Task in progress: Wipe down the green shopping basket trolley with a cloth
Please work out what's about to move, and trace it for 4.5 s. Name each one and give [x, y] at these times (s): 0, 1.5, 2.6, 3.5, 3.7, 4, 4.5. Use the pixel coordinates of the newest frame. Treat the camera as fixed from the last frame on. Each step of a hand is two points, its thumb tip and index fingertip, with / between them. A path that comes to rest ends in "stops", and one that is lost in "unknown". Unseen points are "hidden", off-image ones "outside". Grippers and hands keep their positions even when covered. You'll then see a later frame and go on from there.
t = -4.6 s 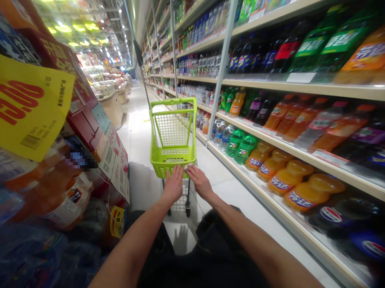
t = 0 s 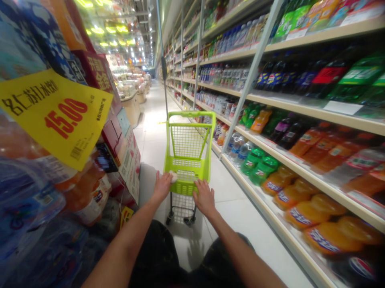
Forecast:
green shopping basket trolley: [188, 160] [191, 155] [195, 158] [197, 160] [196, 162] [194, 162] [193, 164]
small white cloth: [173, 177] [191, 181] [210, 180] [205, 172] [209, 175] [209, 173] [187, 166]
left hand: [201, 176]/[204, 172] [220, 182]/[222, 179] [240, 180]/[243, 177] [235, 173]/[237, 170] [238, 175]/[241, 172] [237, 178]/[242, 172] [212, 170]/[220, 163]
right hand: [226, 186]/[224, 177] [232, 182]/[230, 176] [245, 187]/[244, 178] [253, 189]/[254, 179] [259, 188]/[261, 178] [242, 183]/[245, 172] [235, 186]/[236, 175]

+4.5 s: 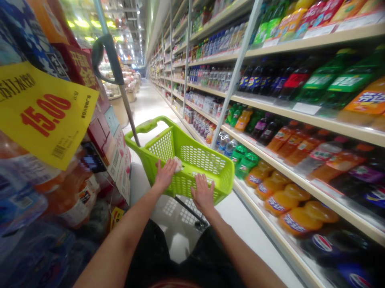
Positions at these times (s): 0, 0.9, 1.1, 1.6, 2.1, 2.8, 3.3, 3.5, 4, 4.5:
green shopping basket trolley: [183, 162] [188, 164] [191, 165] [196, 161] [196, 162] [196, 159] [193, 157] [194, 157] [192, 157] [190, 158]
small white cloth: [177, 164] [179, 163] [170, 157] [173, 153] [178, 155] [188, 157] [186, 155] [187, 156] [185, 155] [181, 156]
left hand: [202, 167]/[209, 160] [204, 165]/[208, 159] [197, 159]/[201, 152] [201, 156]/[205, 149] [208, 158]/[209, 151] [216, 161]/[220, 155] [216, 159]/[217, 152] [213, 160]/[217, 153] [212, 158]/[216, 153] [208, 158]/[211, 155]
right hand: [223, 181]/[224, 171] [229, 182]/[227, 171] [226, 178]/[226, 168] [218, 172]/[221, 162] [218, 173]/[221, 161] [224, 172]/[226, 162] [227, 172]/[229, 162] [227, 171]/[228, 160] [226, 172]/[227, 162] [229, 174]/[231, 164]

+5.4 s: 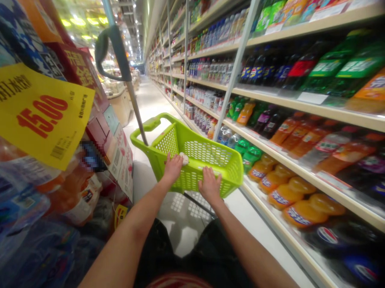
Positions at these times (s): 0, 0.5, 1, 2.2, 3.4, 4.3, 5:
green shopping basket trolley: [188, 158] [192, 158] [198, 165] [194, 159] [192, 153] stops
small white cloth: [184, 158] [185, 155] [182, 159] [198, 161] [209, 161] [240, 171] [234, 170]
left hand: [211, 159]/[215, 155] [212, 158]/[214, 152] [206, 163]/[209, 151] [203, 163]/[209, 152] [228, 173]/[232, 162] [239, 178]/[244, 167] [231, 176]/[235, 164]
right hand: [233, 176]/[234, 164] [233, 174]/[233, 162] [208, 161]/[209, 153] [228, 165]/[223, 158] [241, 172]/[236, 164] [276, 186]/[272, 175] [267, 183]/[265, 171]

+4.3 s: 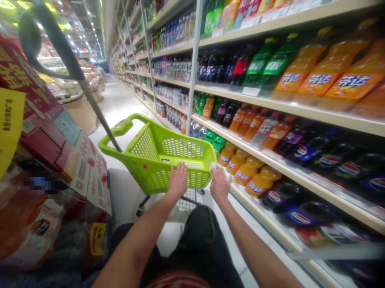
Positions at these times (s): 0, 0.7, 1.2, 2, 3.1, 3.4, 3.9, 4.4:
green shopping basket trolley: [164, 158] [164, 159] [164, 161] [174, 173] [173, 171] stops
small white cloth: [214, 166] [209, 167] [199, 165] [182, 172] [158, 170] [136, 167] [141, 165] [127, 163]
left hand: [214, 174]/[217, 162] [206, 174]/[209, 161] [198, 175]/[200, 161] [187, 171]/[187, 158] [170, 169]/[170, 156] [162, 168]/[162, 155] [152, 163]/[148, 146] [153, 164]/[151, 149]
right hand: [245, 174]/[241, 164] [238, 173]/[235, 162] [228, 171]/[224, 159] [209, 168]/[203, 158] [192, 168]/[186, 158] [175, 164]/[167, 155] [178, 164]/[171, 154] [165, 161]/[159, 155]

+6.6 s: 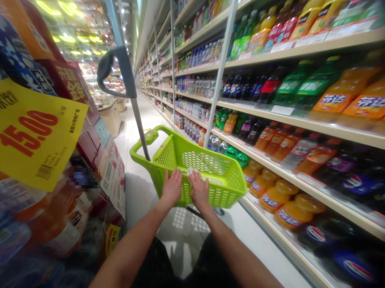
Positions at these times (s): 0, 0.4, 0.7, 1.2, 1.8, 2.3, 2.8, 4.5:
green shopping basket trolley: [189, 170] [188, 168] [187, 167] [187, 164] [187, 163] [188, 168] [200, 179] [204, 183]
small white cloth: [191, 171] [197, 172] [210, 173] [214, 173] [228, 177] [208, 174] [214, 183] [189, 179]
left hand: [209, 179]/[213, 169] [217, 182]/[222, 171] [217, 182]/[221, 171] [228, 186]/[232, 175] [230, 188]/[235, 176] [220, 183]/[222, 170] [207, 180]/[206, 166] unknown
right hand: [226, 180]/[219, 171] [230, 182]/[223, 173] [244, 184]/[238, 175] [251, 187]/[244, 177] [264, 191]/[258, 180] [244, 187]/[237, 174] [240, 183]/[235, 173] [218, 176]/[212, 167]

